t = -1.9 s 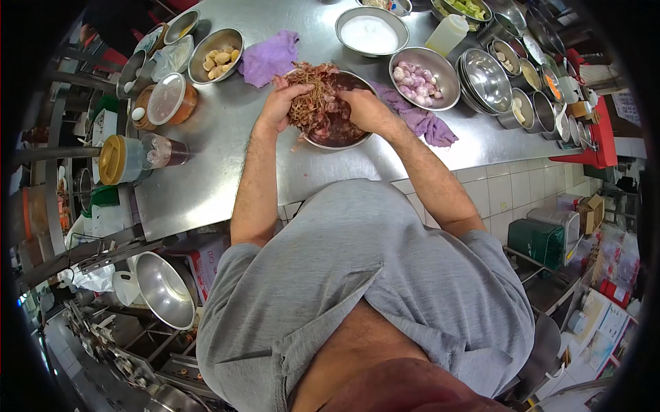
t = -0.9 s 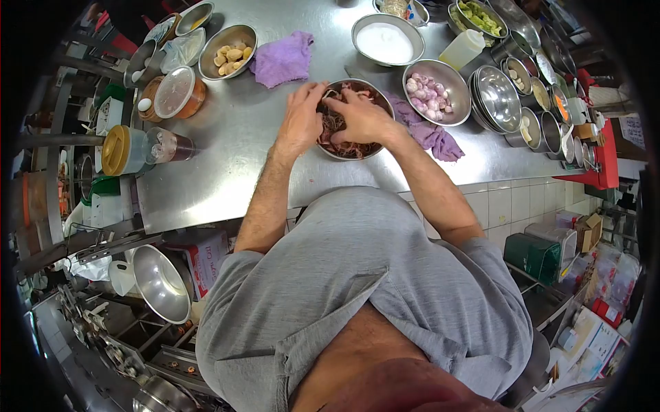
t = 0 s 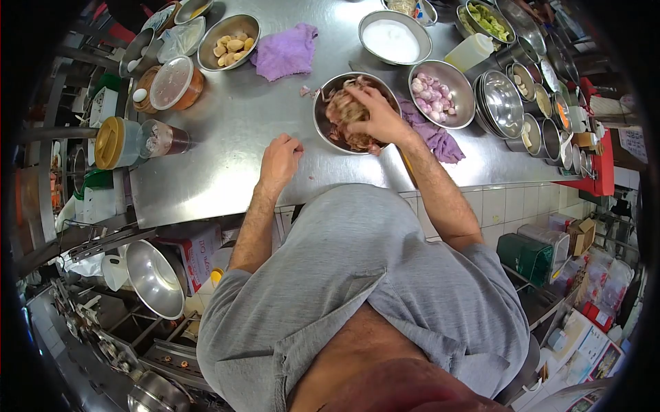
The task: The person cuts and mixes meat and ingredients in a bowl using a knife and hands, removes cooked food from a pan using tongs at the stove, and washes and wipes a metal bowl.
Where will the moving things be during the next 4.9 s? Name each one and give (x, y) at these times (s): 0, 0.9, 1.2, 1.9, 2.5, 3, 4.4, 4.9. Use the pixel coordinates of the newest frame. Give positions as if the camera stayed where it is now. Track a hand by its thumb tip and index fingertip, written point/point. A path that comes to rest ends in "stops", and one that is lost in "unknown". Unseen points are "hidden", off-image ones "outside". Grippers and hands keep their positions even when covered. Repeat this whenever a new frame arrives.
round steel mixing bowl: (357, 112) (357, 112) (360, 115) (376, 147) (382, 159) (377, 153) (370, 136) (369, 138)
bunch of shallot peels and stems: (353, 113) (353, 115) (359, 116) (375, 148) (379, 158) (376, 152) (368, 136) (368, 138)
left hand: (299, 154)/(299, 147) (288, 125)/(287, 108) (312, 96)/(314, 83) (346, 112)/(348, 101) (340, 86)/(340, 83) (349, 100)/(350, 97) (309, 186)/(312, 181) (274, 154)/(261, 139)
right hand: (354, 130)/(348, 89) (387, 110)/(390, 86) (388, 139)/(386, 125) (403, 171)/(401, 159) (410, 165)/(416, 149) (398, 176)/(401, 168) (381, 165)/(382, 150) (377, 170)/(375, 160)

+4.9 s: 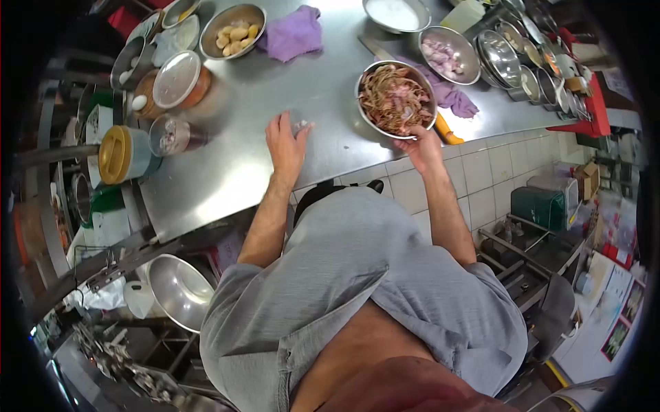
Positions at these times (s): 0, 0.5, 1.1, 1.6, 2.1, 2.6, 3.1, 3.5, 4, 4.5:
round steel mixing bowl: (396, 100) (418, 107) (506, 162) (528, 181) (567, 172) (577, 184) (587, 176) (594, 180) (590, 196) (564, 212)
bunch of shallot peels and stems: (395, 100) (417, 107) (507, 163) (527, 182) (565, 172) (576, 184) (587, 177) (593, 180) (589, 196) hidden
left hand: (305, 128)/(289, 115) (324, 134)/(325, 132) (413, 144)/(412, 139) (542, 183)/(551, 184) (569, 162)/(575, 158) (578, 167)/(575, 162) (587, 162)/(585, 158) (592, 168)/(591, 167) (594, 189)/(588, 181) (585, 185)/(579, 180)
right hand: (410, 128)/(404, 120) (435, 135)/(429, 125) (510, 188)/(509, 172) (525, 202)/(525, 190) (559, 186)/(557, 179) (577, 199)/(576, 193) (595, 204)/(596, 203) (592, 190)/(593, 190) (588, 200)/(588, 200) (566, 214)/(563, 214)

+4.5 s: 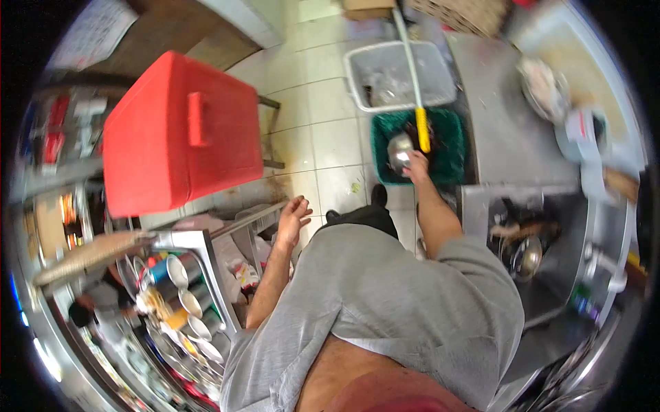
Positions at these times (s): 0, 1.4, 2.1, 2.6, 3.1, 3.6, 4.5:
round steel mixing bowl: (401, 151) (265, 320) (270, 410) outside (256, 396) (264, 357) (312, 237)
left hand: (305, 200)/(303, 197) (303, 342)/(310, 343) outside/(283, 410) outside (254, 404)/(248, 395) (248, 367)/(242, 350) (276, 240)/(270, 211)
right hand: (406, 151)/(407, 152) (257, 317)/(261, 312) (266, 405)/(266, 409) outside (267, 388)/(266, 385) (285, 353)/(273, 349) (330, 215)/(315, 200)

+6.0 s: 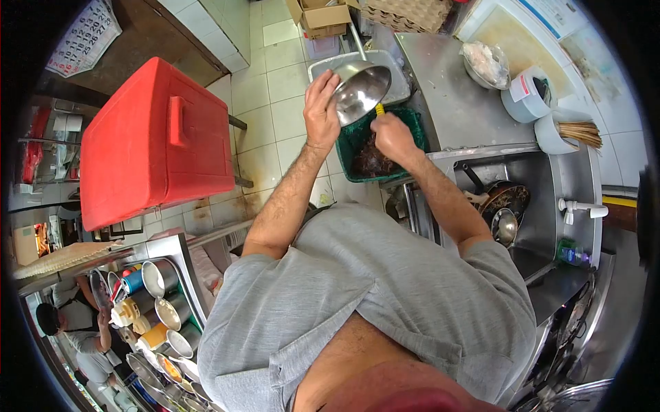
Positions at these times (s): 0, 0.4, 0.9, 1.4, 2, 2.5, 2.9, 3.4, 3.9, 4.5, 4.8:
round steel mixing bowl: (358, 94) (340, 84) (284, 136) (246, 289) (262, 407) outside outside outside outside outside outside
left hand: (333, 93)/(337, 76) (312, 86)/(313, 67) (269, 141)/(260, 122) (239, 294)/(222, 288) outside outside outside outside outside outside outside
right hand: (380, 132)/(377, 130) (380, 137)/(376, 136) (379, 140)/(384, 139) (354, 128)/(346, 114) (261, 330)/(256, 332) outside outside outside outside outside outside

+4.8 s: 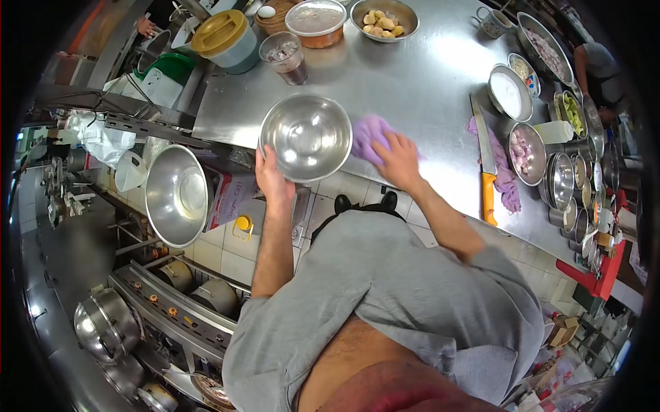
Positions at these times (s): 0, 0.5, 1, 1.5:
round steel mixing bowl: (305, 138) (426, 135) (380, 94) (554, 185)
light purple cloth: (372, 138) (413, 117) (448, 151) (476, 172)
left hand: (265, 145)/(269, 134) (400, 122)/(400, 102) (342, 88)/(334, 74) (479, 184)/(478, 156)
right hand: (378, 157)/(372, 143) (402, 134)/(414, 119) (439, 166)/(457, 139) (553, 211)/(561, 203)

